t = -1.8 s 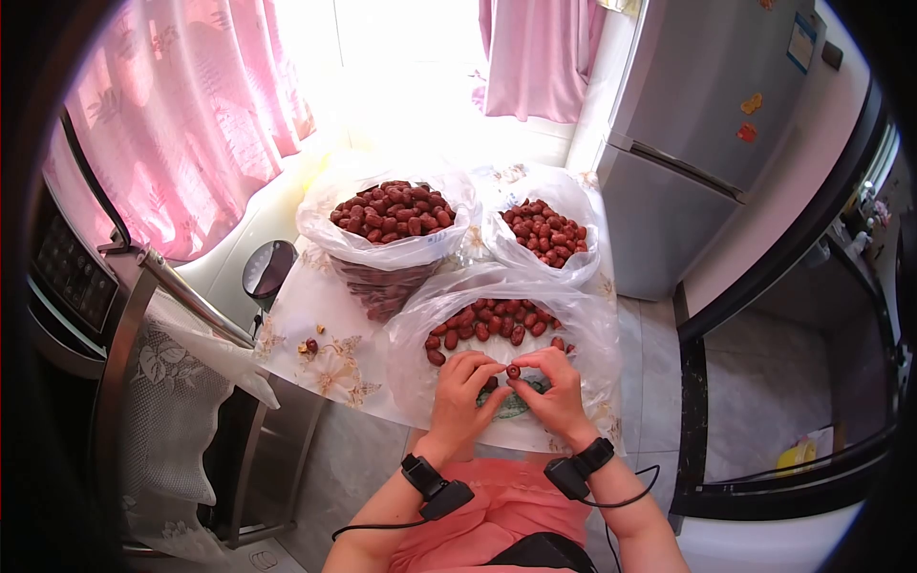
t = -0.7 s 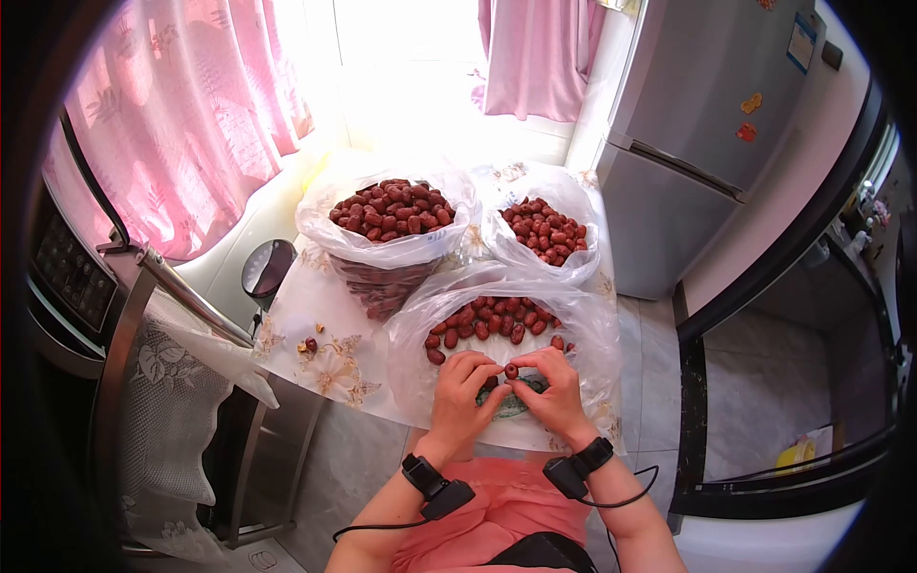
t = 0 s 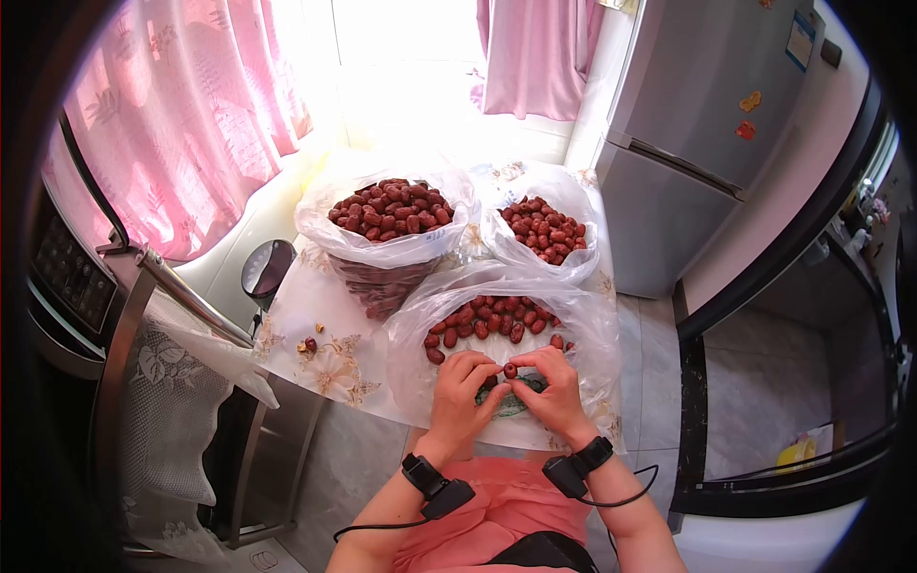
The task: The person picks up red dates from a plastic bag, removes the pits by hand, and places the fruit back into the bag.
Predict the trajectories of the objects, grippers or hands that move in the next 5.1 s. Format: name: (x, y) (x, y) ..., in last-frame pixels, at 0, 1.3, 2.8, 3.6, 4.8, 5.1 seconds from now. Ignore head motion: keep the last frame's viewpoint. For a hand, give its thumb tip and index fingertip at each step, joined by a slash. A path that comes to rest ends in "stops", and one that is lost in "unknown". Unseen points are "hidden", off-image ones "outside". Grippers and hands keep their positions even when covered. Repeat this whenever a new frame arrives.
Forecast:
red date: (510, 371) hidden (543, 341) hidden hidden hidden
red date: hidden hidden hidden (538, 357) (494, 384) (498, 381)

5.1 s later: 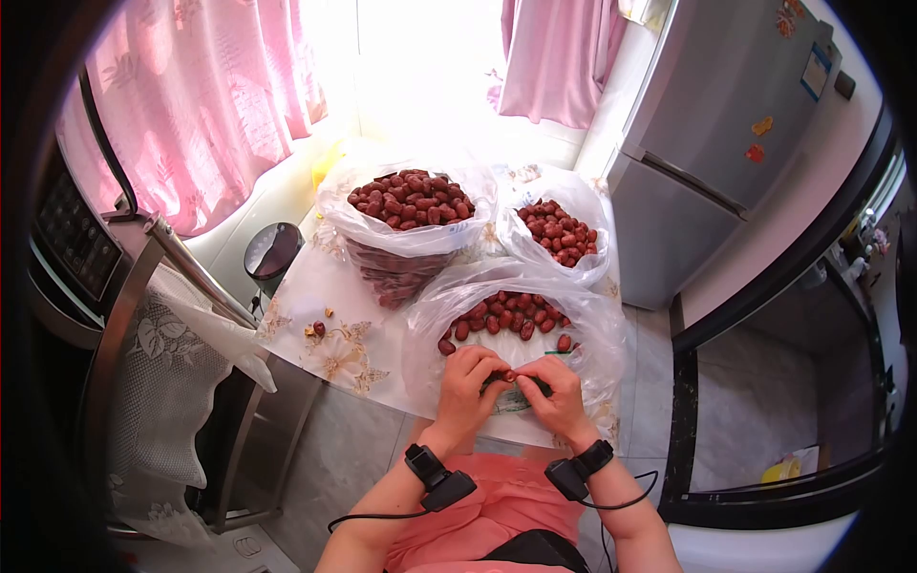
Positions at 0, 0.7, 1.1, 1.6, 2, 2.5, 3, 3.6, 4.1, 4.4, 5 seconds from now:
red date: (509, 375) (503, 379) (501, 377) (504, 374) (508, 374) (513, 373) (583, 268) hidden hidden hidden hidden
red date: (565, 342) (565, 342) (565, 342) (565, 342) (565, 342) (565, 342) (565, 342) (564, 346) (537, 353) (505, 370) (501, 374)
right hand: (519, 380)/(519, 374) (518, 382)/(519, 374) (517, 382)/(519, 375) (514, 386)/(518, 373) (513, 386)/(519, 374) (518, 384)/(520, 370) (580, 279)/(589, 266) (564, 350)/(567, 340) (540, 364)/(541, 339) (511, 381)/(512, 354) (510, 384)/(509, 366)

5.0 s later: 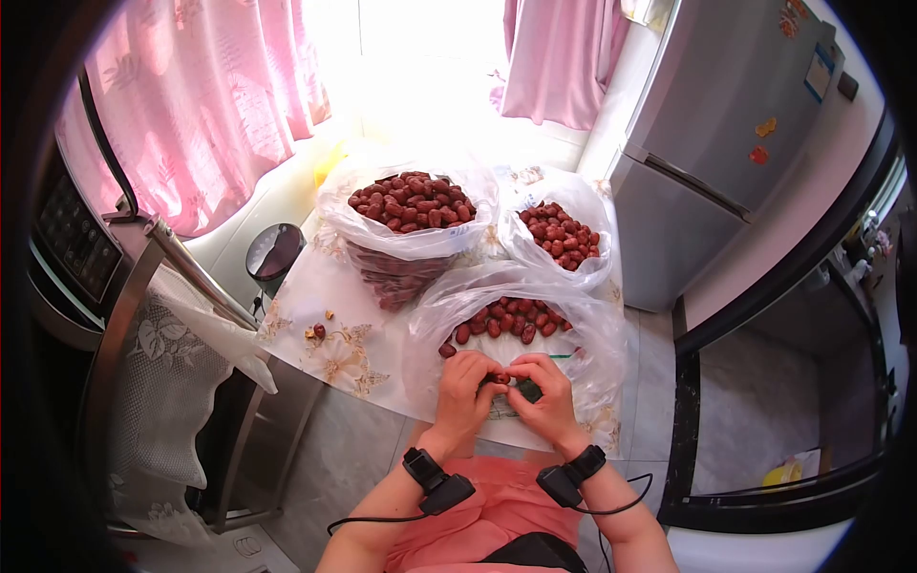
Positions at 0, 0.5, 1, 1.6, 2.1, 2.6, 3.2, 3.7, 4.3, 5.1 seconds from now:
red date: (502, 378) (501, 378) (498, 378) (504, 375) (504, 374) (504, 374) (506, 374) (551, 356) hidden hidden
right hand: (510, 388)/(509, 370) (510, 385)/(511, 368) (509, 387)/(511, 371) (508, 386)/(510, 368) (508, 386)/(511, 367) (506, 386)/(511, 367) (506, 386)/(511, 368) (544, 367)/(555, 350) (554, 288)/(562, 274) (554, 345)/(549, 326)

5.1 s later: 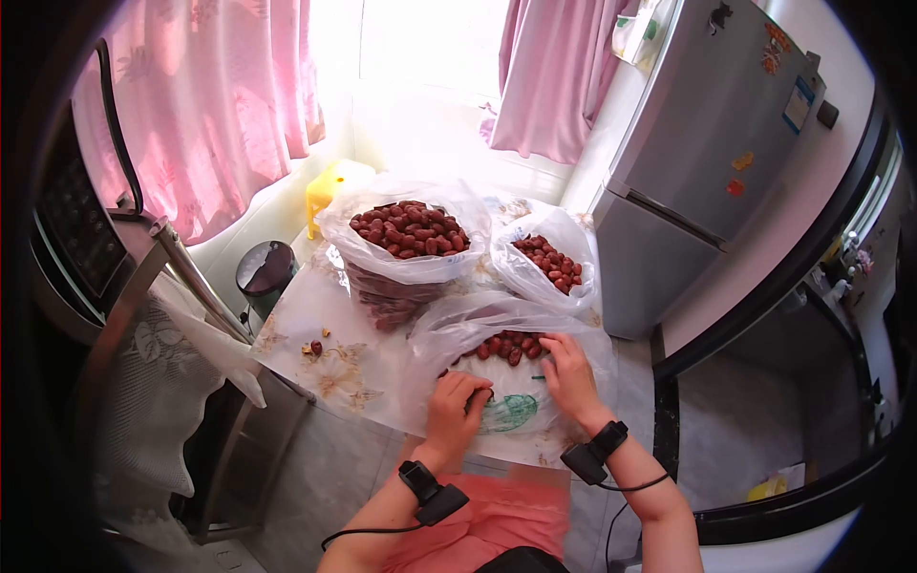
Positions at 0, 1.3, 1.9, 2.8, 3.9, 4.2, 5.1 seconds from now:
left hand: (486, 392)/(485, 386) (491, 400)/(487, 389) (494, 400)/(492, 389) (501, 409)/(488, 396) (491, 400)/(496, 380) stops
right hand: (539, 367)/(535, 349) (498, 404)/(502, 380) (498, 403)/(506, 386) (490, 410)/(500, 393) (502, 400)/(499, 383) stops

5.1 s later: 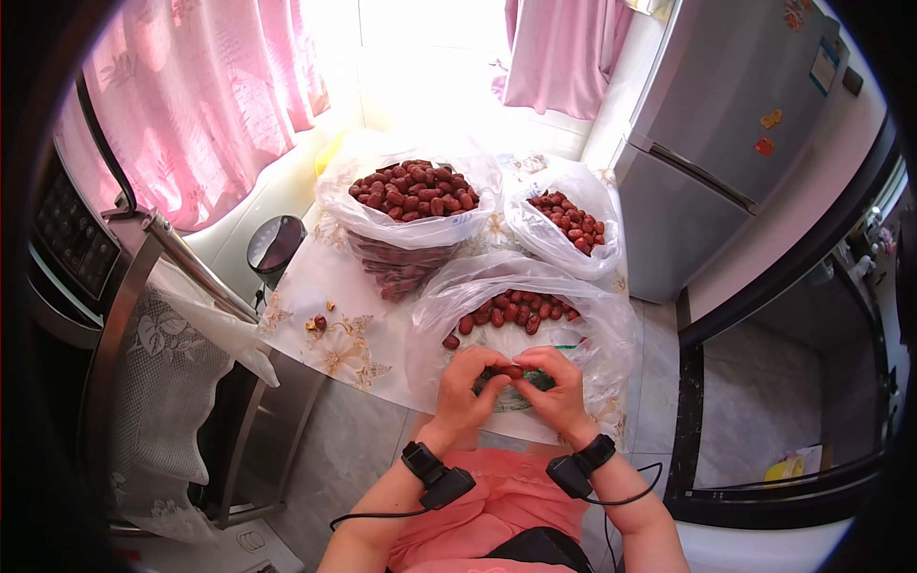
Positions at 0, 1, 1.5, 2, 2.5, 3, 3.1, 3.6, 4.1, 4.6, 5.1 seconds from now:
red date: hidden hidden hidden (574, 359) (574, 359) (531, 366) stops
right hand: (513, 379)/(515, 360) (597, 223)/(605, 203) (572, 371)/(574, 362) (596, 370)/(591, 359) (591, 371)/(587, 357) (519, 375)/(524, 359) (510, 383)/(515, 365) stops

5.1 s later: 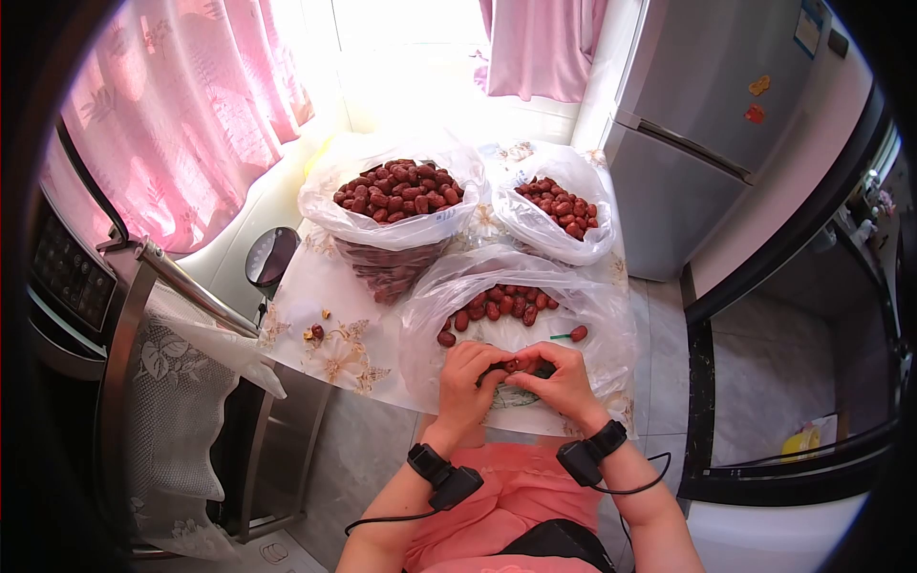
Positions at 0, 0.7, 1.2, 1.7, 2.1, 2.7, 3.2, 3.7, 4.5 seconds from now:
right hand: (509, 380)/(514, 359) (508, 379)/(514, 359) (510, 381)/(510, 358) (513, 378)/(511, 358) (518, 373)/(512, 352) (515, 371)/(514, 351) (515, 369)/(519, 351) (593, 254)/(605, 239) (534, 346)/(533, 331)

